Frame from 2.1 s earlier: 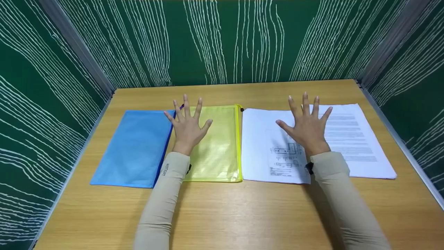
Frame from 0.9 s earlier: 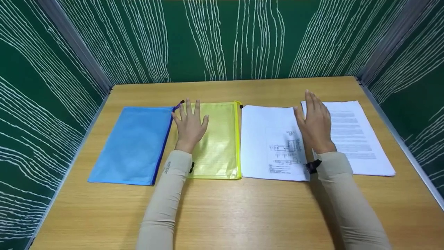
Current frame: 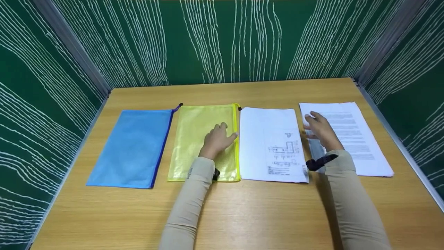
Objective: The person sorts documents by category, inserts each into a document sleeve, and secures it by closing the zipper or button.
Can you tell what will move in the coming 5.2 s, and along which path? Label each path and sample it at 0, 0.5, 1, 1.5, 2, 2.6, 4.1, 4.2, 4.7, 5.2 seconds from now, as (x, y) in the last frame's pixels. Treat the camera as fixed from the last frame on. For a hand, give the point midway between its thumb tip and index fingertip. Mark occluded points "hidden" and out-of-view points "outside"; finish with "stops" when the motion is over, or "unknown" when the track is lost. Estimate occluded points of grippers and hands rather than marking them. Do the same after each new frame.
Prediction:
white document with technical diagram: (271, 144) (271, 144) (271, 144) (271, 143) (271, 143) (273, 138) (274, 138) (274, 138) stops
left hand: (241, 129) (245, 136) (245, 139) (246, 138) (245, 136) (245, 136) (243, 135) (242, 135) (241, 133) (237, 131)
right hand: (317, 111) (312, 120) (305, 129) (304, 133) (305, 133) (309, 133) stops

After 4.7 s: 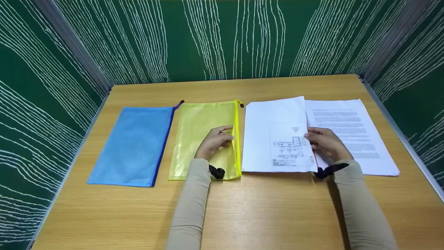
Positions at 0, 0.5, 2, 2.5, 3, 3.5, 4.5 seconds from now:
white document with technical diagram: (277, 135) (277, 133) (268, 131) (267, 130) (266, 129) (264, 130) (259, 131)
right hand: (314, 130) (314, 130) (304, 126) (302, 124) (301, 123) (298, 120) (293, 121)

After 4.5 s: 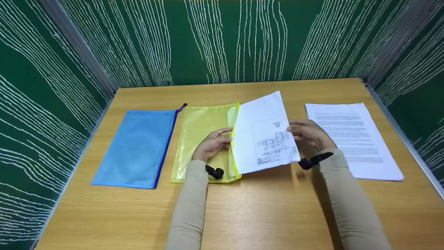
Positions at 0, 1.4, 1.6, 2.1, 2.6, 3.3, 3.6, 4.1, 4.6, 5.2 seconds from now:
white document with technical diagram: (261, 134) (246, 137) (245, 137) (239, 138) (236, 139) (229, 140) (227, 140) (221, 141) (217, 141) (213, 142)
right hand: (295, 124) (281, 128) (280, 128) (274, 129) (269, 129) (262, 130) (260, 130) (254, 133) (251, 134) (248, 135)

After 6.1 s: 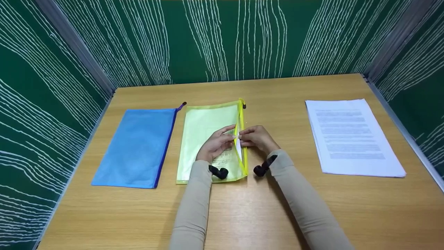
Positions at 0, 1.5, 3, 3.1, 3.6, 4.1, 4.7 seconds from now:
right hand: (248, 134) (265, 121) (254, 105) (254, 106) (253, 110) (255, 112) (261, 109)

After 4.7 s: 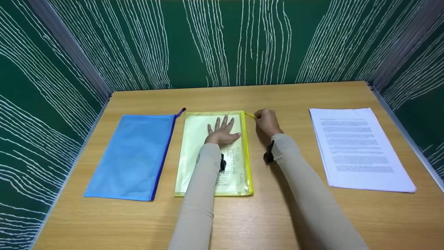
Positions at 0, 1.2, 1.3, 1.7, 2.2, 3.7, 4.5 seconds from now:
right hand: (264, 116) (265, 120) (265, 120) (266, 122) (265, 124) (269, 132) (270, 138)

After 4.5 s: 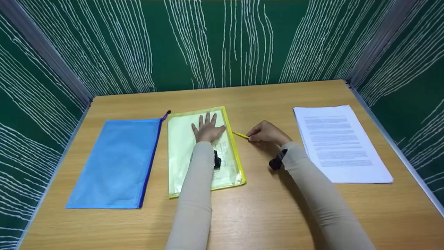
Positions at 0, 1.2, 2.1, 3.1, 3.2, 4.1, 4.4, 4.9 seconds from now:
right hand: (257, 137) (262, 148) (268, 160) (274, 173) (275, 174) (278, 181) stops

